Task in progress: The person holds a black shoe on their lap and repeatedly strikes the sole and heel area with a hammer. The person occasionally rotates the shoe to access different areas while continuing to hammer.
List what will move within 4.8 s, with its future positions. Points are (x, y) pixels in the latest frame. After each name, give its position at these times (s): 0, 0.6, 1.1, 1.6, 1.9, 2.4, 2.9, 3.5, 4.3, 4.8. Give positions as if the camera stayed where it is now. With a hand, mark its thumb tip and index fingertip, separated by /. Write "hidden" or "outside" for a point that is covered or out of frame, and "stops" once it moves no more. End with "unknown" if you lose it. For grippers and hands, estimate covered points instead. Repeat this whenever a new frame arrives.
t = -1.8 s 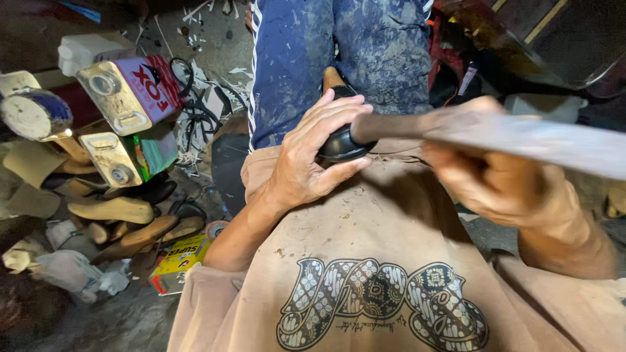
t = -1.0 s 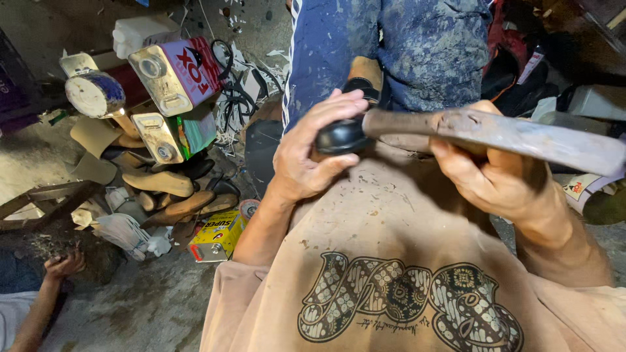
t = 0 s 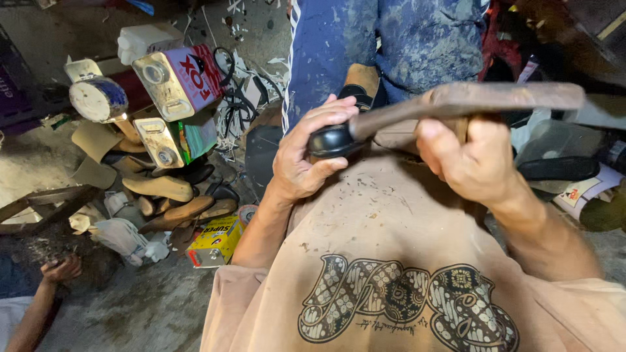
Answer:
black shoe on a wooden last: (344, 119) (383, 92) (386, 96) (381, 97) (382, 95) (378, 94) (384, 94) (378, 96) (388, 96) (406, 91)
cobbler's hammer with wooden handle: (458, 102) (602, 89) (582, 75) (478, 144) (593, 111) (497, 133) (465, 147) (506, 114) (568, 103) (593, 77)
left hand: (346, 163)/(344, 117) (457, 100)/(444, 57) (459, 100)/(445, 58) (425, 112)/(438, 55) (445, 102)/(437, 54) (431, 104)/(432, 54) (433, 102)/(430, 38) (440, 113)/(420, 26) (471, 104)/(441, 60) (478, 106)/(453, 62)
right hand: (425, 128)/(431, 164) (564, 99)/(536, 115) (538, 91)/(513, 115) (469, 133)/(477, 123) (534, 125)/(583, 95) (486, 145)/(489, 115) (459, 139)/(472, 126) (488, 116)/(493, 98) (521, 115)/(538, 85) (548, 95)/(538, 123)

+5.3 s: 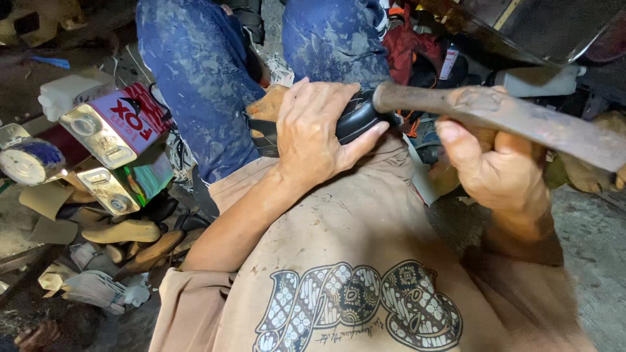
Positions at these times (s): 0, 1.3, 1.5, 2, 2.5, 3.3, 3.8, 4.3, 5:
black shoe on a wooden last: (318, 117) (316, 116) (315, 116) (314, 117) (313, 116) (314, 125) (320, 122) (321, 123) (287, 138)
cobbler's hammer with wooden handle: (484, 110) (433, 145) (421, 146) (438, 122) (472, 74) (446, 136) (479, 110) (467, 113) (459, 101)
left hand: (386, 125)/(359, 89) (375, 116)/(359, 87) (369, 119)/(360, 90) (379, 119)/(359, 86) (379, 120)/(359, 89) (367, 135)/(355, 100) (368, 135)/(353, 100) (365, 133)/(355, 101) (329, 178)/(310, 122)
right hand: (445, 129)/(454, 100) (410, 134)/(402, 123) (414, 136)/(395, 127) (410, 128)/(409, 106) (439, 95)/(448, 129) (416, 148)/(417, 129) (437, 126)/(442, 101) (425, 132)/(448, 95) (425, 121)/(430, 155)

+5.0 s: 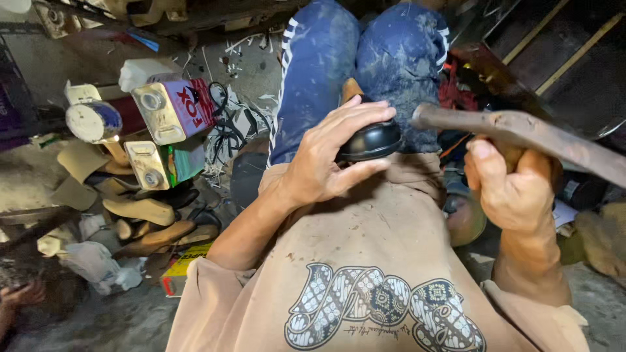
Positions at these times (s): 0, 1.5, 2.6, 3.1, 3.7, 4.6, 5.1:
black shoe on a wooden last: (364, 127) (322, 149) (312, 135) (309, 135) (305, 128) (308, 128) (313, 132)
cobbler's hammer with wooden handle: (514, 129) (426, 183) (403, 147) (361, 148) (371, 136) (348, 118) (367, 148)
left hand: (391, 169)/(388, 117) (323, 193)/(333, 153) (284, 170)/(300, 142) (278, 170)/(294, 142) (229, 123)/(276, 128) (257, 75)/(290, 101) (263, 83)/(291, 111)
right hand: (480, 142)/(477, 175) (401, 188)/(402, 176) (380, 157)/(379, 144) (342, 166)/(346, 149) (359, 145)/(358, 140) (327, 134)/(327, 116) (350, 155)/(349, 144)

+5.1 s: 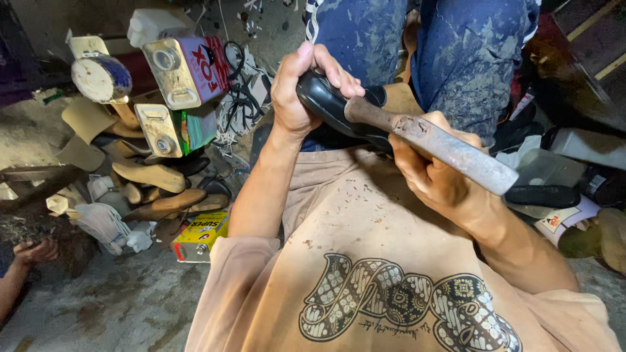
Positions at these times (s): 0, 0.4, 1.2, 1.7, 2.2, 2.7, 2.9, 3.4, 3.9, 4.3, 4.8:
black shoe on a wooden last: (357, 110) (354, 107) (358, 110) (351, 116) (416, 109) (414, 98) (406, 97) (405, 95) (410, 97) (412, 97) (427, 94)
cobbler's hammer with wooden handle: (419, 133) (400, 120) (447, 135) (471, 135) (624, 136) (573, 107) (542, 119) outside (625, 95) (597, 92) (598, 54)
left hand: (306, 47)/(335, 83) (303, 41)/(329, 79) (298, 34)/(329, 73) (291, 44)/(328, 83) (443, 118)/(459, 78) (444, 101)/(454, 59) (453, 103)/(452, 60) (438, 98)/(448, 61) (437, 99)/(451, 64) (442, 99)/(452, 68) (445, 112)/(456, 74)
right hand: (397, 139)/(399, 127) (405, 126)/(400, 120) (423, 149)/(428, 126) (448, 151)/(458, 127) (598, 140)/(588, 137) (541, 123)/(573, 89) (525, 131)/(532, 102) (588, 122)/(593, 108) (565, 112)/(598, 89) (564, 103)/(560, 115) (570, 70)/(556, 87)

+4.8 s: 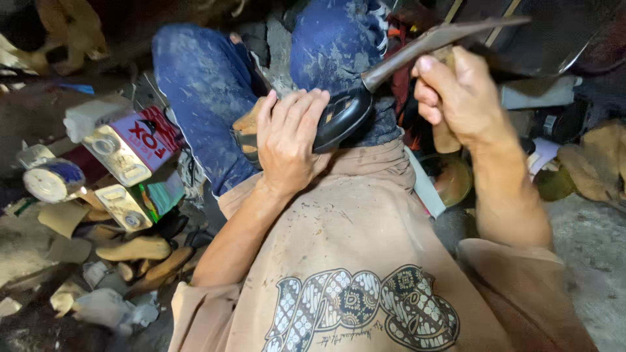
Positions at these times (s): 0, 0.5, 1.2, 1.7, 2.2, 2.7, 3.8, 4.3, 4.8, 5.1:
black shoe on a wooden last: (305, 122) (300, 147) (315, 119) (311, 121) (312, 118) (312, 120) stops
cobbler's hammer with wooden handle: (438, 44) (379, 141) (440, 141) (478, 131) (460, 117) (564, 164) (450, 146) (419, 146) (422, 148) (453, 148)
left hand: (326, 133)/(324, 98) (333, 172)/(287, 122) (351, 142)/(341, 94) (369, 122)/(350, 94) (371, 117)/(349, 94) (380, 111)/(349, 87) (377, 118)/(351, 91) (376, 119)/(351, 92) (372, 124)/(349, 94) (377, 120)/(349, 95)
right hand: (422, 64)/(421, 79) (362, 159)/(381, 184) (424, 154)/(415, 172) (438, 147)/(442, 127) (432, 127)/(430, 109) (504, 185)/(508, 146) (418, 159)/(441, 138) (402, 158)/(417, 141) (403, 158)/(420, 144) (425, 158)/(437, 142)

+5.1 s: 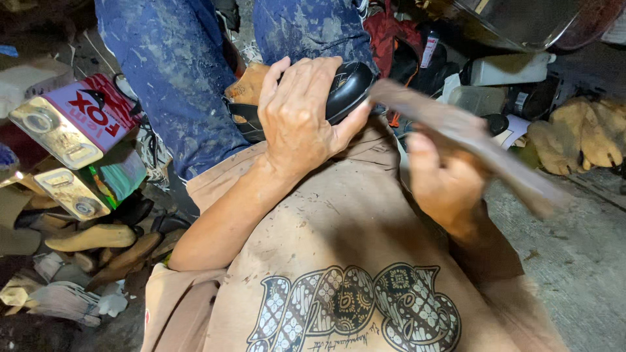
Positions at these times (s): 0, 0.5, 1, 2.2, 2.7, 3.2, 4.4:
black shoe on a wooden last: (298, 100) (302, 100) (301, 103) (299, 107) (296, 108) (278, 104) (282, 106)
cobbler's hammer with wooden handle: (452, 127) (470, 129) (464, 128) (404, 157) (413, 145) (418, 150) (426, 114)
left hand: (372, 95)/(339, 65) (369, 100)/(339, 68) (367, 108)/(338, 71) (343, 122)/(326, 83) (337, 124)/(323, 85) (319, 111)/(295, 82) (317, 119)/(299, 89)
right hand: (421, 139)/(434, 120) (421, 140)/(442, 117) (419, 142)/(439, 117) (384, 168)/(396, 149) (393, 161)/(398, 141) (386, 169)/(393, 159) (382, 145)/(381, 137)

